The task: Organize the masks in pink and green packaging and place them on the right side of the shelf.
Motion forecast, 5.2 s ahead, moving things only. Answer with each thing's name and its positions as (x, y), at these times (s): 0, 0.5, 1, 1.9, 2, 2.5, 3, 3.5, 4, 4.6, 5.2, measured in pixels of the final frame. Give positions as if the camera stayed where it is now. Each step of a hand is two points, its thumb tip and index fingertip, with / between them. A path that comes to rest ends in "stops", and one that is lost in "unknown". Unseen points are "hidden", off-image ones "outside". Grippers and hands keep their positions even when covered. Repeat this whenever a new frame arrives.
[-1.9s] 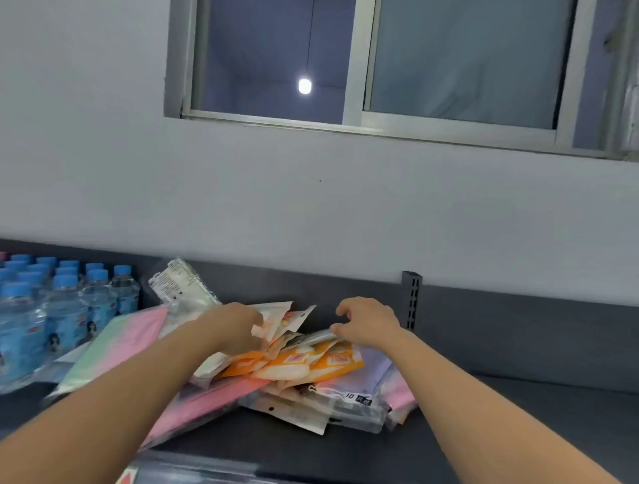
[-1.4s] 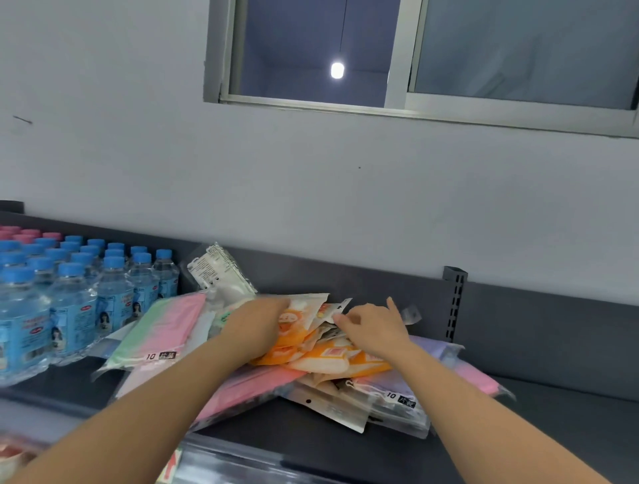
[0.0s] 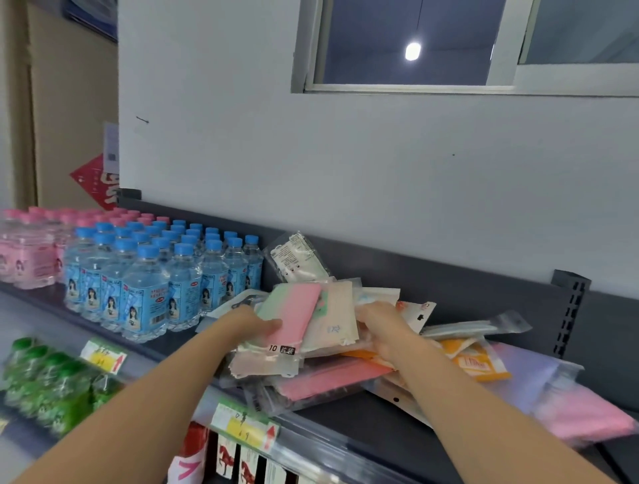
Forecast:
stack of pink and green mask packs: (287, 317) (289, 310) (317, 267) (450, 284) (470, 281) (504, 278) (483, 262) (464, 282) (462, 294) (457, 290) (475, 277)
beige face mask pack: (334, 315) (322, 313) hidden hidden hidden (535, 288) (499, 259) (479, 296) (467, 348) (469, 344) (500, 324)
white mask pack in clear wrap: (469, 327) (469, 327) (469, 327) (549, 278) (568, 285) (598, 307) (557, 276) (536, 298) (526, 314) (525, 305) (558, 283)
purple and pink mask pack: (524, 377) (524, 377) (524, 377) (524, 377) (524, 377) (524, 377) (524, 377) (524, 377) (546, 367) (606, 334) (612, 288)
left hand: (282, 325)/(253, 318) (283, 312)/(266, 314) (324, 279)/(308, 273) (437, 287)/(431, 280) (454, 285)/(448, 276) (484, 277)/(482, 278) (460, 260)/(467, 262) (447, 277)/(436, 277) (446, 288)/(437, 290) (446, 285)/(434, 283) (460, 273)/(453, 270)
right hand: (358, 320)/(349, 318) (329, 315)/(324, 313) (417, 279)/(424, 274) (587, 253)/(598, 244) (598, 253)/(613, 246) (589, 257)/(542, 263) (500, 272)/(502, 291) (557, 277)/(539, 294) (535, 358)/(540, 357) (620, 317)/outside (598, 290)/(610, 264)

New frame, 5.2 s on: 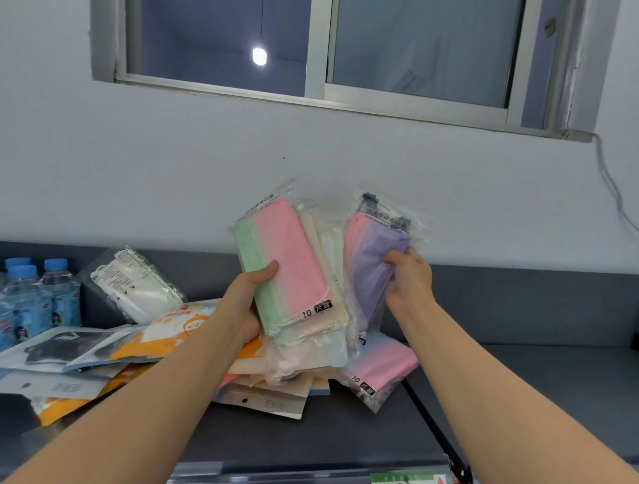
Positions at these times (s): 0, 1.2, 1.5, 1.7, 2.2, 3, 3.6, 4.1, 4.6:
stack of pink and green mask packs: (285, 269) (238, 267) (263, 269) (271, 288) (210, 258) (262, 276) (292, 271) (313, 285) (344, 256)
beige face mask pack: (321, 304) (280, 289) (305, 288) (310, 312) (248, 263) (288, 286) hidden hidden hidden
purple and pink mask pack: (374, 261) (331, 255) (334, 257) (343, 261) (259, 216) hidden hidden hidden hidden
left hand: (284, 267)/(283, 265) (241, 266)/(240, 266) (262, 270)/(260, 266) (271, 285)/(270, 279) (207, 254)/(216, 252) (253, 262)/(262, 265) (290, 277)/(271, 257) (314, 291)/(298, 259) (342, 308)/(337, 274)
right hand: (381, 263)/(385, 242) (347, 265)/(358, 244) (345, 260)/(356, 244) (345, 255)/(353, 244) (365, 266)/(366, 252) (337, 282)/(315, 254) (306, 317)/(349, 273) (322, 346)/(339, 312) (355, 306)/(370, 286)

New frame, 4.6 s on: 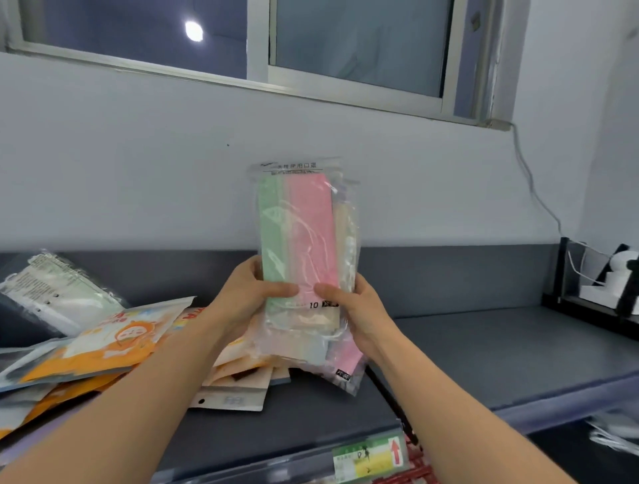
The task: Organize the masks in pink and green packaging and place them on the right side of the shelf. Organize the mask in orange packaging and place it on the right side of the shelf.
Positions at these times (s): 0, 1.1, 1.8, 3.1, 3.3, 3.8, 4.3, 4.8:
stack of pink and green mask packs: (298, 245) (528, 283) (562, 316) (563, 311) (563, 311) (563, 311) hidden hidden
stack of orange mask packs: (235, 357) (235, 357) (235, 357) (235, 357) (235, 357) (235, 357) (235, 357) (258, 333)
blue and pink mask pack: (344, 361) (344, 361) (344, 361) (344, 361) (344, 361) (344, 361) (336, 343) (340, 328)
left hand: (298, 296)/(292, 264) (565, 302)/(549, 288) (570, 309)/(561, 319) (530, 316)/(516, 321) (491, 315)/(485, 319) (354, 340)/(346, 334) (262, 373)/(254, 357) (261, 364)/(254, 322)
right hand: (311, 293)/(324, 273) (568, 291)/(559, 308) (602, 310)/(609, 327) (569, 301)/(567, 304) (523, 310)/(524, 312) (419, 345)/(413, 336) (338, 389)/(327, 337) (295, 350)/(293, 337)

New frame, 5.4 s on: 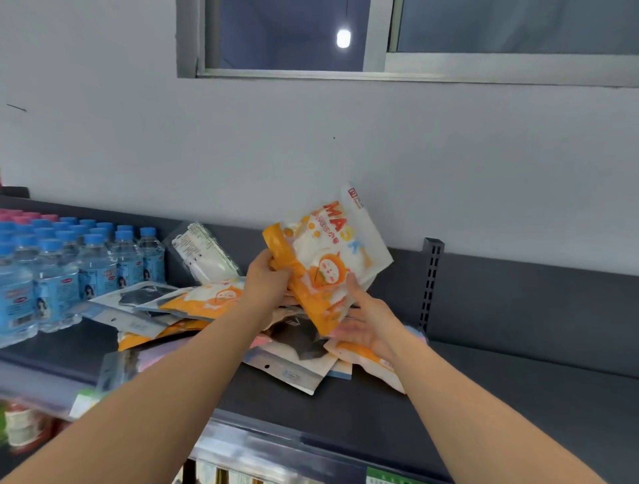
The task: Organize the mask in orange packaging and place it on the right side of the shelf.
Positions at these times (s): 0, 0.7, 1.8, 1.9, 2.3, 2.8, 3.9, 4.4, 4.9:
stack of orange mask packs: (324, 259) (323, 290) (312, 293) (311, 292) (318, 293) (318, 297) (321, 292) (321, 294) (314, 305)
orange mask pack: (208, 299) (208, 299) (208, 299) (208, 299) (245, 301) (243, 311) (253, 233) (240, 201) (279, 260)
left hand: (289, 270)/(295, 253) (263, 336)/(239, 302) (296, 296)/(278, 267) (303, 293)/(280, 269) (247, 311)/(229, 294) (244, 299)/(230, 291) (229, 217)/(228, 213) (222, 184)/(202, 186) (258, 235)/(249, 235)
right hand: (342, 277)/(335, 299) (332, 291)/(338, 287) (339, 279)/(328, 284) (339, 262)/(320, 281) (326, 305)/(336, 290) (327, 306)/(337, 293) (326, 309)/(333, 295) (325, 313)/(337, 302) (324, 304)/(333, 292)

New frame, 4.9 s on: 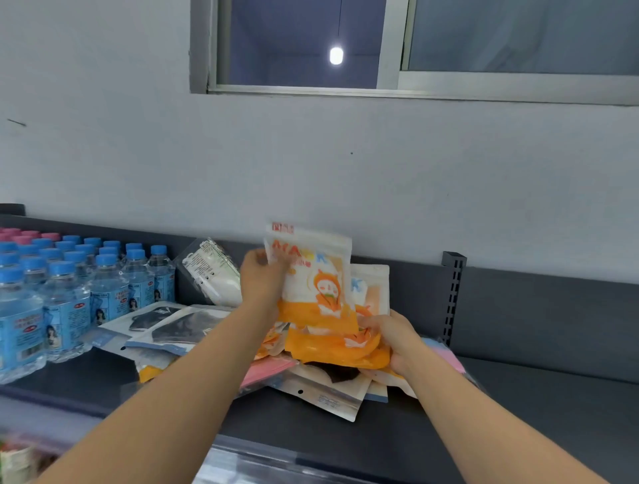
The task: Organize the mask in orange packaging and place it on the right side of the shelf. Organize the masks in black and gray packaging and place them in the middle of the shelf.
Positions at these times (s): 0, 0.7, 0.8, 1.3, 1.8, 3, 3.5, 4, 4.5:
stack of orange mask packs: (344, 324) (434, 296) (482, 304) outside outside outside hidden hidden hidden
orange mask pack: (313, 279) (430, 293) (480, 301) outside outside outside hidden hidden hidden
blue and pink mask pack: (445, 356) (445, 356) (445, 356) (445, 356) (445, 356) (445, 356) (427, 356) (344, 332) (291, 300)
black mask in gray packaging: (190, 329) (190, 329) (190, 329) (190, 329) (190, 329) (190, 329) (190, 329) (190, 329) (211, 325)
left hand: (288, 253)/(277, 253) (397, 278)/(386, 305) (433, 282)/(417, 308) outside outside (531, 383)/(510, 392) (323, 360)/(311, 351) (268, 342)/(264, 336) (223, 335)/(194, 322)
right hand: (354, 323)/(361, 310) (493, 279)/(439, 293) (539, 297)/(477, 304) outside outside (582, 373)/(572, 371) (407, 379)/(401, 353) (356, 327)/(349, 336) (308, 296)/(302, 302)

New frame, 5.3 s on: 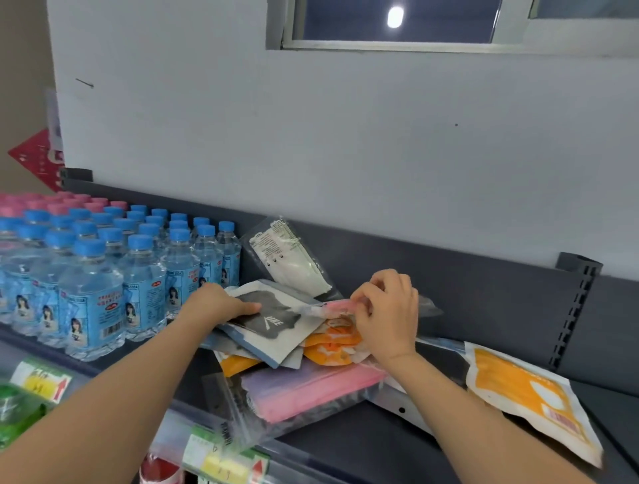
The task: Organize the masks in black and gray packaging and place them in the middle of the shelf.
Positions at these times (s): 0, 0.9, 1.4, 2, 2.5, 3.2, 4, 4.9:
blue and pink mask pack: (349, 308) (333, 323) (355, 350) (385, 372) (382, 378) (389, 382) (401, 383) (404, 382)
black mask in gray packaging: (268, 317) (268, 242) (345, 292) (388, 306) (374, 311) (357, 331) (353, 323) (347, 311)
black mask in gray packaging: hidden (328, 272) (322, 268) (316, 263) (290, 324) (280, 343) (294, 276) (303, 338)
orange mask pack: (240, 363) (240, 363) (240, 363) (240, 363) (240, 363) (240, 363) (240, 363) (256, 321)
left hand: (262, 304)/(218, 306) (240, 243)/(223, 246) (315, 280)/(302, 281) (279, 246)/(280, 239) (330, 255)/(341, 249) (288, 313)/(269, 311) (285, 269)/(299, 246) (240, 322)/(237, 305)
right hand: (365, 303)/(358, 304) (354, 326)/(377, 300) (367, 295)/(370, 296) (418, 316)/(415, 306) (406, 316)/(399, 306) (385, 318)/(378, 312) (375, 314)/(371, 304) (375, 310)/(375, 304)

